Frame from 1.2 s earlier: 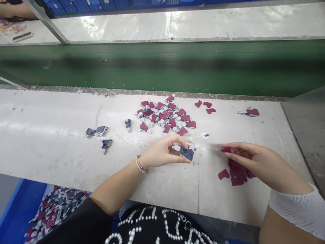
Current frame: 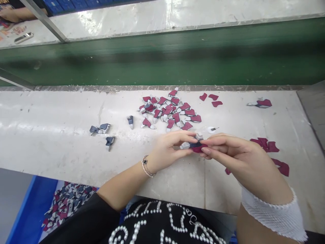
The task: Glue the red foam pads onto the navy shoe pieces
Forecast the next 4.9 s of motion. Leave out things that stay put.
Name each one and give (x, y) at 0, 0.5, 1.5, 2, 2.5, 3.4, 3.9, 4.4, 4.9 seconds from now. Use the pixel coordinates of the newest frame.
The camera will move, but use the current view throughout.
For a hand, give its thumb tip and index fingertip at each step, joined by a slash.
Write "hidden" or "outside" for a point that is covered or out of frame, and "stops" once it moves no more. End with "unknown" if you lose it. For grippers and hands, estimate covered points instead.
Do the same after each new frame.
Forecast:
navy and grey shoe piece: (195, 144) (196, 143) (195, 146) (195, 145) (196, 144) (196, 152) (157, 105) hidden hidden
red foam pad: (199, 148) (198, 147) (198, 150) (197, 147) (195, 150) (199, 158) hidden hidden hidden
navy and grey shoe piece: (110, 142) (110, 142) (110, 142) (110, 142) (110, 142) (110, 142) (110, 142) (107, 141) (179, 147)
clear glue bottle: (206, 132) (206, 132) (206, 132) (206, 132) (206, 132) (206, 132) (206, 132) (217, 137) (250, 152)
left hand: (196, 151)/(198, 142) (201, 155)/(200, 142) (199, 159)/(200, 145) (198, 155)/(199, 142) (197, 153)/(195, 145) (203, 163)/(190, 160) (166, 107)/(163, 110) (115, 138)/(108, 134) (183, 153)/(187, 144)
right hand: (201, 147)/(199, 145) (202, 142)/(204, 146) (200, 139)/(202, 151) (201, 141)/(194, 143) (205, 148)/(189, 134) (202, 156)/(190, 148) unknown

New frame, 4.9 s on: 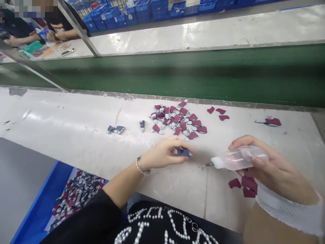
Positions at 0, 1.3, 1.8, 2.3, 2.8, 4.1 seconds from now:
navy and grey shoe piece: (183, 152) (199, 153) (200, 154) (200, 154) (199, 154) (197, 153)
clear glue bottle: (240, 159) (231, 151) (228, 150) (229, 150) (229, 151) (235, 152)
left hand: (187, 158)/(191, 151) (202, 163)/(203, 150) (202, 163)/(203, 150) (203, 164)/(202, 151) (202, 163)/(201, 150) (199, 163)/(200, 149)
right hand: (245, 154)/(233, 151) (217, 160)/(230, 155) (213, 158)/(225, 155) (214, 158)/(225, 155) (214, 161)/(225, 158) (219, 159)/(231, 159)

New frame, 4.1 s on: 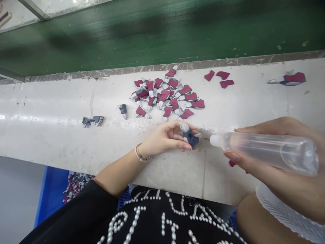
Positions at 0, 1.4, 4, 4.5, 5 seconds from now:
navy and grey shoe piece: (191, 137) (186, 139) (185, 141) (187, 147) (188, 148)
clear glue bottle: (264, 150) (224, 125) (232, 120) (205, 130) (207, 129)
left hand: (193, 150)/(195, 130) (186, 155)/(185, 133) (188, 158)/(187, 137) (189, 167)/(187, 142) (192, 168)/(187, 143)
right hand: (221, 145)/(238, 143) (211, 129)/(214, 116) (224, 129)/(226, 110) (204, 137)/(210, 119) unknown

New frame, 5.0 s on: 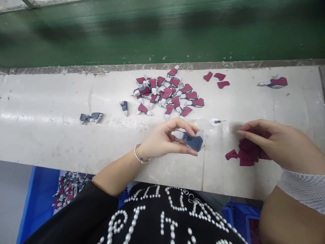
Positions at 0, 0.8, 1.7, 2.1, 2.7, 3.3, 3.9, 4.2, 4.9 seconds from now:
navy and grey shoe piece: (192, 141) (195, 137) (198, 137) (199, 141) (200, 146) (195, 135) (199, 138) (201, 141) (200, 143)
red foam pad: hidden (199, 142) (200, 140) (201, 144) (201, 150) (198, 137) (206, 145) (203, 146) (202, 147)
left hand: (197, 160)/(192, 137) (199, 146)/(198, 136) (200, 148)/(199, 136) (203, 157)/(201, 141) (201, 163)/(204, 147) (201, 146)/(197, 134) (201, 149)/(200, 136) (201, 156)/(200, 141) (202, 157)/(202, 144)

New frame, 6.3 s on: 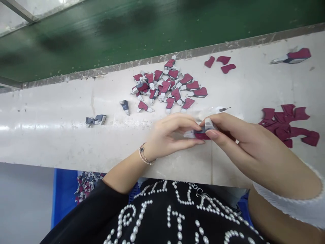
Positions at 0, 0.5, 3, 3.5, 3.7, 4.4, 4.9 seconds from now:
navy and grey shoe piece: (201, 131) (210, 142) hidden hidden hidden hidden hidden
red foam pad: (202, 136) (212, 149) hidden hidden hidden hidden hidden
navy and grey shoe piece: (100, 119) (100, 119) (183, 120) (197, 132) stops
clear glue bottle: (214, 112) (214, 112) (309, 132) (263, 129) (279, 129) (261, 137) (258, 137)
left hand: (205, 146)/(202, 130) (210, 150)/(198, 147) (178, 119)/(180, 107) (197, 140)/(198, 126) (196, 140)/(198, 125) (198, 139)/(201, 124) (197, 136)/(201, 122)
right hand: (206, 130)/(212, 141) (216, 149)/(198, 137) (258, 146)/(239, 124) (233, 132)/(241, 126) (237, 132)/(248, 123) (227, 140)/(238, 127) (226, 142)/(236, 127)

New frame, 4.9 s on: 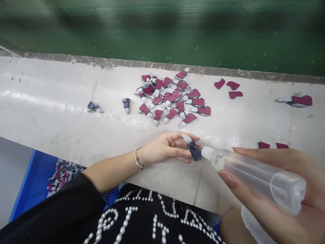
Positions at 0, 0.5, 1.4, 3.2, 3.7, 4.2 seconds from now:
navy and grey shoe piece: (193, 150) (192, 147) (193, 148) (194, 151) (192, 149) (187, 147)
clear glue bottle: (255, 176) (266, 186) (271, 180) hidden hidden (287, 160)
left hand: (192, 155)/(198, 140) (189, 152)/(196, 136) (191, 154)/(199, 139) (188, 157)/(196, 140) (188, 155)/(195, 138) (183, 153)/(189, 137)
right hand: (221, 171)/(234, 158) (228, 178)/(239, 168) (237, 170)/(250, 162) unknown

